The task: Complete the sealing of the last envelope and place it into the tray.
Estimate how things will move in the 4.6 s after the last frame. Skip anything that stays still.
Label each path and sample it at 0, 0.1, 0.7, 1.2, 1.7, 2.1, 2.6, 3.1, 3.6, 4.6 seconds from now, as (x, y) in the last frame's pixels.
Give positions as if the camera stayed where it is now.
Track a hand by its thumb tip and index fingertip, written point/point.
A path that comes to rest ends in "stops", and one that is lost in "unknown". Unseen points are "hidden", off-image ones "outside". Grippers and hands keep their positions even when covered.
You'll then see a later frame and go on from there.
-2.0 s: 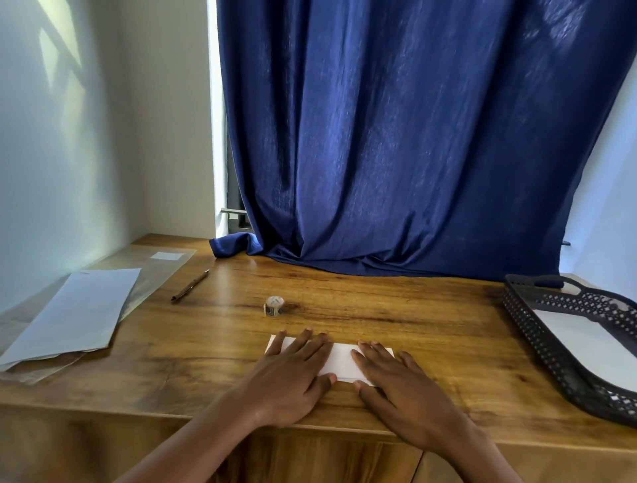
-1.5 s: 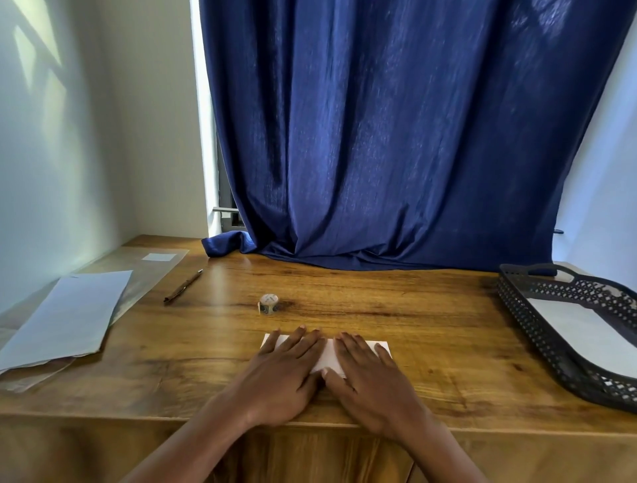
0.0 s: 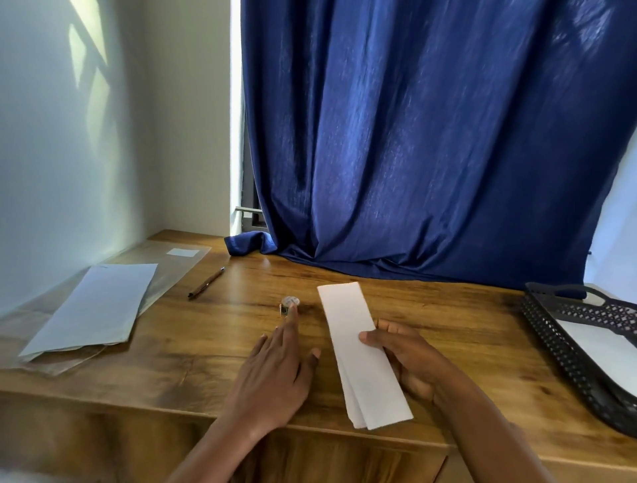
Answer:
folded white letter paper: (362, 355) (360, 358) (357, 378) (357, 380) (358, 380) (362, 382) (372, 407) (380, 426) (370, 418) (362, 399)
white envelope: (97, 307) (97, 307) (97, 307) (116, 295) (108, 293) (121, 171) (278, 293) (293, 341) (266, 346) (249, 346)
left hand: (319, 347)/(294, 300) (319, 349)/(300, 304) (254, 310)/(261, 289) (163, 305)/(127, 295) (119, 301)/(106, 308) (91, 183)/(92, 183) (292, 332)/(285, 318) (350, 418)/(344, 344) (348, 396)/(341, 302) (346, 398)/(344, 314)
right hand: (357, 337)/(352, 331) (356, 335)/(353, 326) (349, 333)/(351, 331) (347, 335)/(351, 331) (347, 336)/(349, 331) (352, 338)/(349, 310) (368, 335)/(345, 350) (347, 350)/(343, 366) (347, 352)/(339, 356) (346, 348)/(338, 347)

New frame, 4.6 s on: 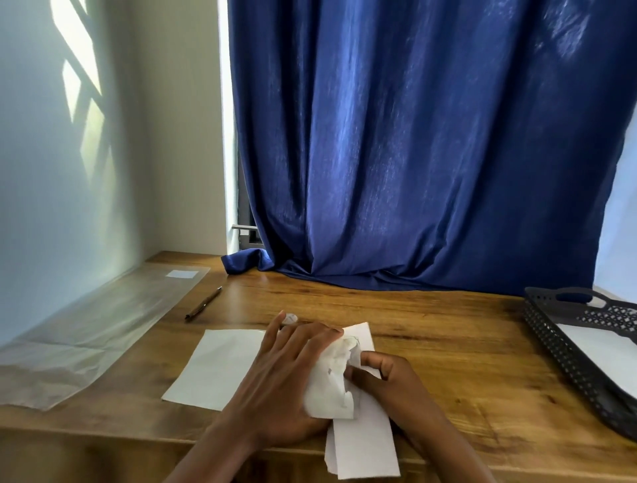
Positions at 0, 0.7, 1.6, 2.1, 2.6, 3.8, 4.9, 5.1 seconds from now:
folded white letter paper: (362, 418) (421, 416) (389, 395) (381, 380) (366, 374) hidden hidden hidden
white envelope: (244, 368) (234, 374) (233, 373) (232, 373) (233, 373) (241, 391) (361, 395) (343, 372)
left hand: (346, 418)/(340, 330) (345, 412)/(333, 324) (344, 413)/(336, 328) (343, 410)/(332, 325) (344, 409)/(330, 324) (321, 355)/(324, 322) (246, 361)/(245, 334) (264, 349)/(247, 300)
right hand: (344, 365)/(336, 365) (401, 385)/(394, 375) (333, 371)/(351, 338) (363, 347)/(393, 303) (375, 366)/(379, 382) (312, 394)/(322, 335) (416, 358)/(417, 361) (388, 346)/(395, 329)

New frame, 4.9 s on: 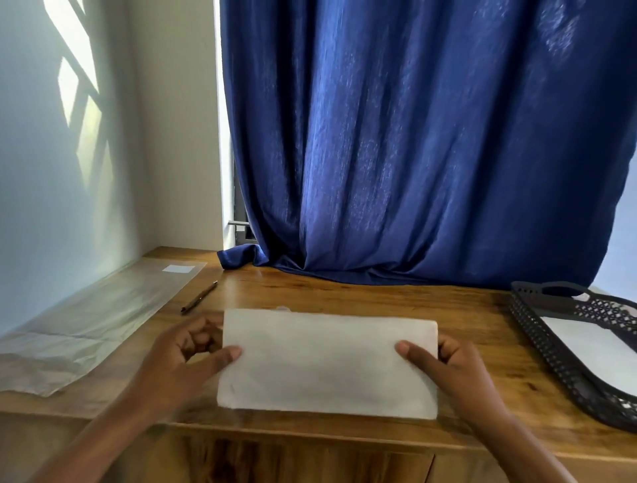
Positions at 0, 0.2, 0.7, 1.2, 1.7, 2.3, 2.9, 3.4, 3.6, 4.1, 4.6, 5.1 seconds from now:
white envelope: (328, 362) (321, 354) (305, 371) (298, 372) stops
small roll of stamp tape: (283, 309) (283, 309) (283, 309) (283, 309) (278, 312) (372, 335) (361, 340) (305, 317) stops
small brown stamp: hidden hidden hidden hidden hidden hidden (374, 343) (383, 338) (385, 337) (379, 345) (375, 354) (374, 356)
left hand: (238, 350)/(237, 324) (256, 339)/(241, 293) (262, 362)/(254, 321) (260, 331)/(274, 297) (273, 320)/(293, 310) (386, 341)/(380, 340) (369, 358)/(370, 340) (314, 322)/(308, 313) (314, 322)/(304, 293) (364, 371)/(363, 342) (363, 373)/(377, 343) (362, 374)/(378, 352)
right hand: (400, 347)/(402, 350) (376, 336)/(383, 321) (349, 360)/(358, 318) (354, 357)/(357, 328) (361, 347)/(362, 328) (379, 341)/(377, 329) (383, 341)/(381, 341) (390, 337)/(386, 342) (394, 338)/(388, 343) (385, 340)/(380, 344) (375, 346)/(372, 350) (369, 353)/(371, 351)

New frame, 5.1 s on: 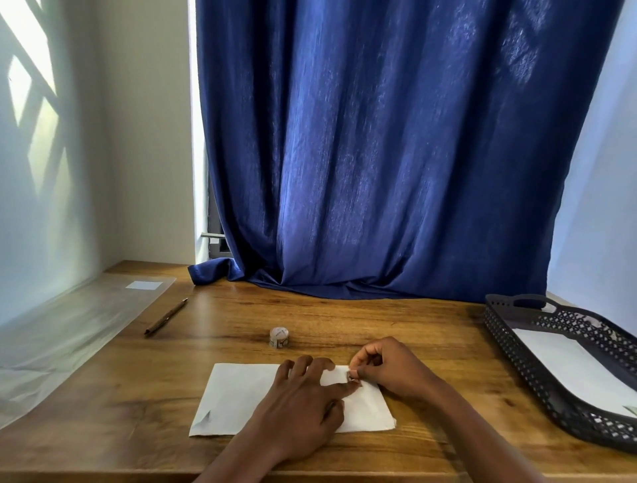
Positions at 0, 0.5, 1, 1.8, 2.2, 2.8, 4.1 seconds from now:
white envelope: (274, 398) (274, 398) (274, 398) (274, 398) (274, 398) (335, 392) (590, 371)
small brown stamp: (353, 376) (353, 379) (354, 381) (353, 379) (353, 379) (397, 385) outside
left hand: (341, 398)/(357, 372) (342, 398)/(359, 375) (343, 397)/(359, 374) (346, 400)/(335, 360) (345, 398)/(331, 340) (348, 382)/(322, 327) (427, 398)/(410, 361)
right hand: (348, 373)/(350, 371) (344, 370)/(354, 359) (341, 376)/(354, 361) (352, 395)/(357, 353) (346, 352)/(339, 342) (362, 367)/(360, 367) (624, 389)/outside

